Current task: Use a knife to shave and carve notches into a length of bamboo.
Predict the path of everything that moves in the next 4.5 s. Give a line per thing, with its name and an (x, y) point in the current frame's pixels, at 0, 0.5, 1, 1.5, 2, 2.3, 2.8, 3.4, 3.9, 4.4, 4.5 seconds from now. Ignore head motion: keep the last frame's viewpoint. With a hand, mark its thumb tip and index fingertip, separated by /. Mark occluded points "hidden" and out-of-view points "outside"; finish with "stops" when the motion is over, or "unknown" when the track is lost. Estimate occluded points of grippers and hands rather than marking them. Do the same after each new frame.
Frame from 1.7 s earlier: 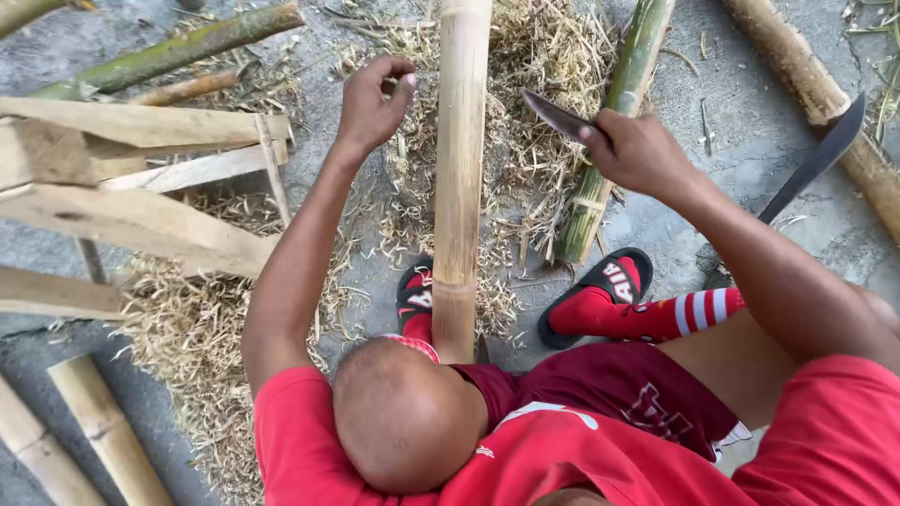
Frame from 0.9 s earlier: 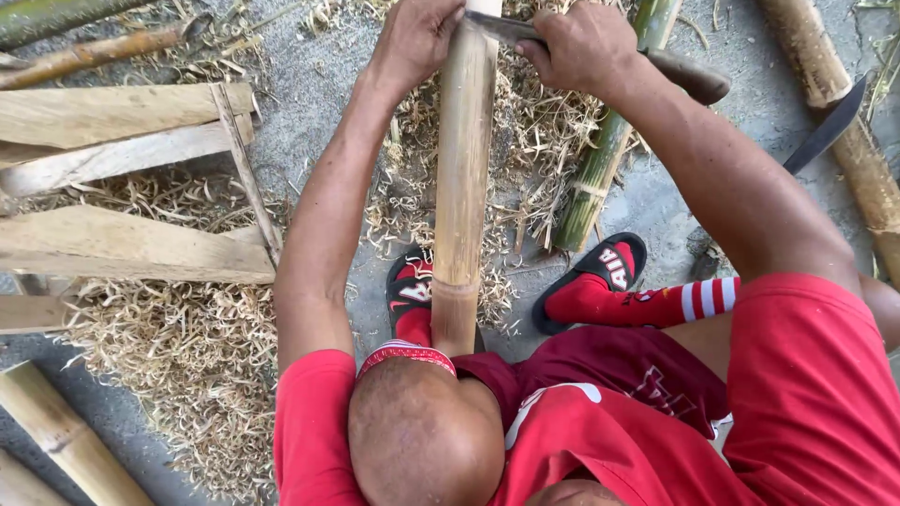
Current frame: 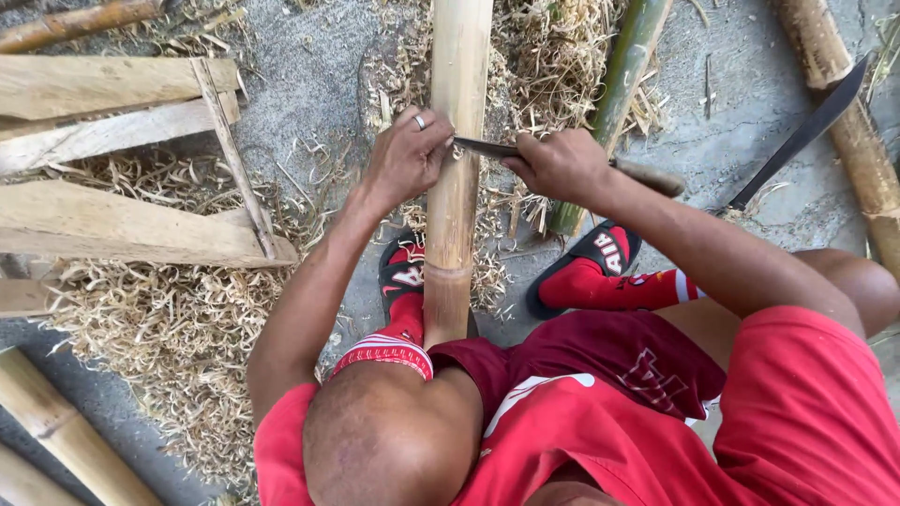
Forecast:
wooden-handled carving knife: (565, 163) (558, 210) (604, 5) (594, 52) (576, 162) (566, 197) (563, 224) (597, 54) (584, 125) (555, 196) (555, 197)
long pale shaved bamboo pole: (454, 162) (454, 162) (454, 162) (454, 162) (454, 162) (454, 162) (454, 162) (454, 162) (454, 162) (441, 195) (441, 192)
left hand: (452, 133)/(443, 142) (439, 193)/(439, 189) outside (469, 19)/(462, 26) (453, 144)/(450, 143) (445, 179)/(444, 171) (446, 210)/(438, 204) (456, 20)/(449, 33) (444, 94)/(437, 103) (463, 269)/(424, 219) (464, 261)/(417, 213)
right hand: (507, 162)/(534, 157) (501, 210)/(525, 201) outside (517, 46)/(554, 39) (500, 162)/(537, 159) (495, 197)/(529, 191) (495, 224)/(526, 213) (515, 46)/(550, 43) (500, 120)/(537, 116) (541, 166)/(541, 179) (546, 160)/(543, 174)

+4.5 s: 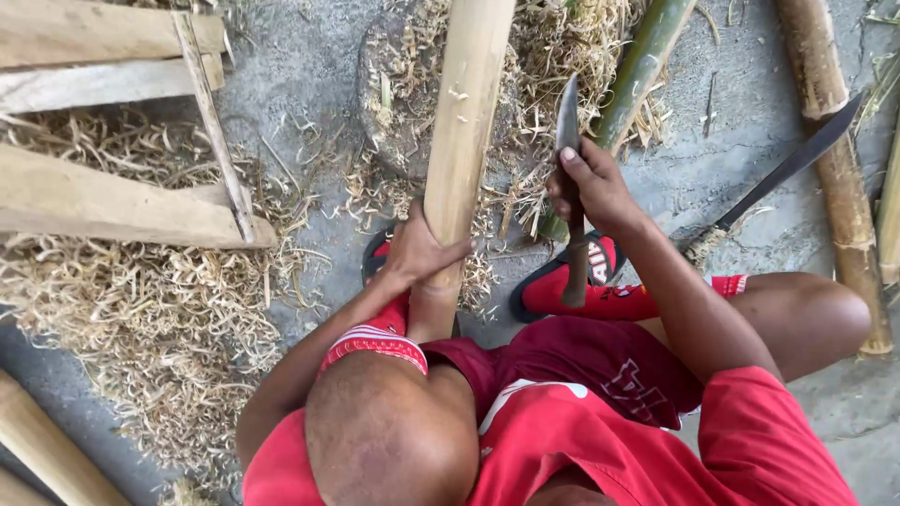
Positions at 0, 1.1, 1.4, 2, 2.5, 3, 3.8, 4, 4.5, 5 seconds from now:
wooden-handled carving knife: (571, 186) outside outside (601, 133) (577, 202) (607, 190) (600, 166) (619, 102) outside (636, 17)
long pale shaved bamboo pole: (456, 166) (478, 115) (478, 115) (478, 115) (478, 115) (478, 115) (448, 171) (470, 150) stops
right hand: (568, 147)/(562, 160) outside outside (517, 125)/(551, 124) (539, 167)/(546, 174) (628, 147)/(609, 148) (603, 129)/(584, 149) (576, 76)/(587, 94) outside (564, 8)/outside

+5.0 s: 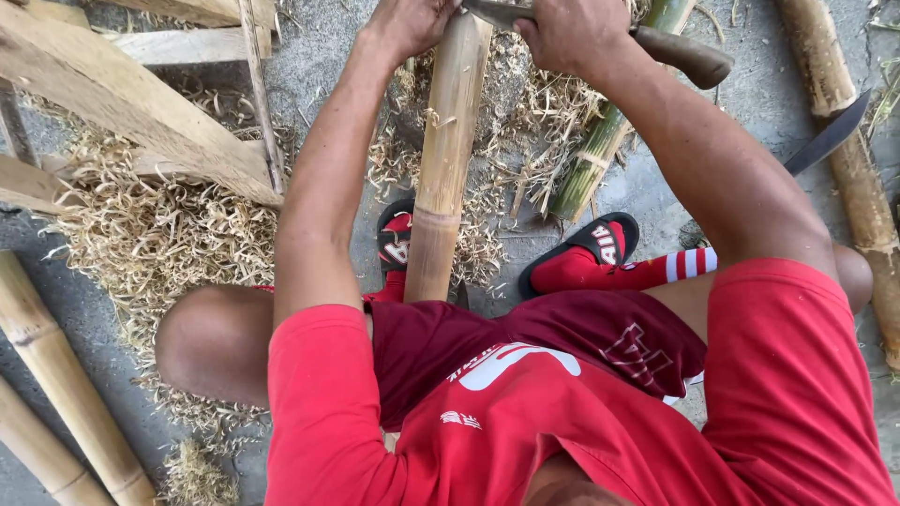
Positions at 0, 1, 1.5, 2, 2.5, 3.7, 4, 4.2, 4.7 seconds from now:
wooden-handled carving knife: (591, 31) (555, 110) (549, 107) (549, 122) (542, 119) (540, 129) (539, 159) (539, 168) (531, 199)
left hand: (456, 2)/(455, 7) (425, 62)/(423, 66) (433, 70)/(426, 73) (419, 92)/(425, 95) (422, 76)/(421, 83) (423, 80)/(420, 88) (425, 113)/(420, 118) (420, 139)/(417, 133) (421, 182)/(411, 185)
right hand: (523, 24)/(544, 16) (491, 86)/(518, 89) (490, 97)/(518, 98) (486, 116)/(513, 117) (482, 107)/(510, 114) (479, 112)/(502, 115) (476, 142)/(502, 144) (475, 158)/(499, 161) (476, 196)/(497, 201)

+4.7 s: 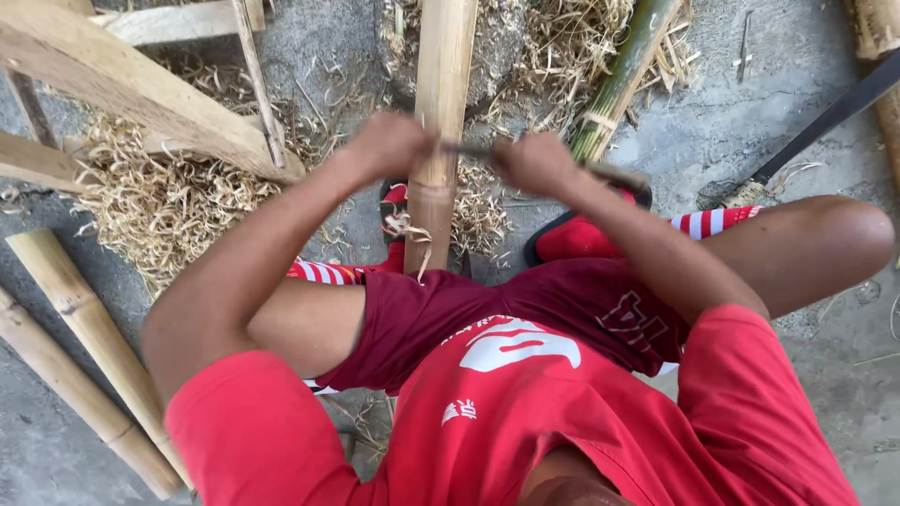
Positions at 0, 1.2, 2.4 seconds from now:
left hand: (426, 144)/(415, 148) (426, 116)/(411, 117) (422, 146)/(405, 153)
right hand: (484, 159)/(506, 163) (478, 138)/(499, 147) (475, 166)/(501, 167)

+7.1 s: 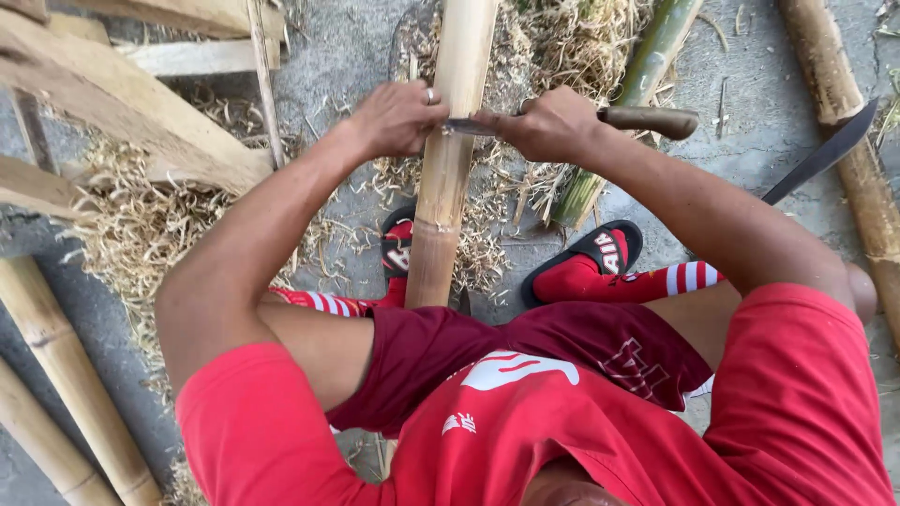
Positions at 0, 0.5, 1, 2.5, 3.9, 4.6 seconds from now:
wooden-handled carving knife: (565, 121) (578, 46) (560, 105) (538, 171) (531, 180) (541, 83)
long pale shaved bamboo pole: (449, 148) (449, 148) (449, 148) (449, 148) (412, 164) (430, 140)
left hand: (432, 110)/(436, 113) (439, 25)/(450, 24) (435, 78)/(433, 84) (410, 148)/(410, 148) (432, 206)/(385, 164) (420, 48)/(427, 44)
right hand: (503, 108)/(460, 94) (509, 40)/(483, 9) (495, 99)/(466, 71) (485, 161)/(447, 139) (494, 164)/(486, 129) (481, 79)/(460, 52)

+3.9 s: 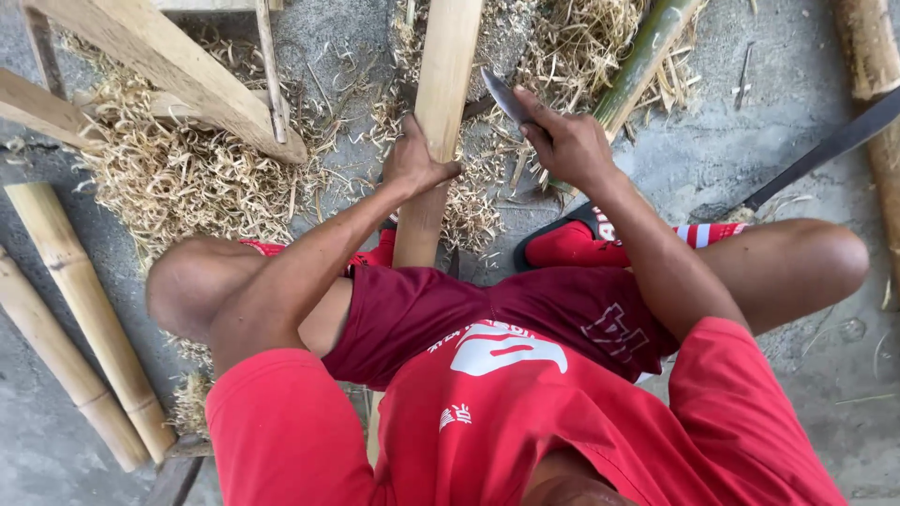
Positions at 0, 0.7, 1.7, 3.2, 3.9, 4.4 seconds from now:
wooden-handled carving knife: (560, 146) (581, 43) (585, 87) (563, 39) (574, 45) (554, 129)
long pale shaved bamboo pole: (437, 119) (458, 97) (458, 97) (437, 97) (450, 94) (450, 94)
left hand: (456, 169)/(412, 123) outside (460, 55)/(461, 51) (459, 169)/(400, 110) (462, 1)/(461, 5) (438, 108)/(442, 103)
right hand: (523, 127)/(518, 89) (517, 35)/(497, 4) (518, 79)/(499, 47) (502, 38)/(487, 2) (514, 37)/(495, 5) (490, 133)/(467, 102)

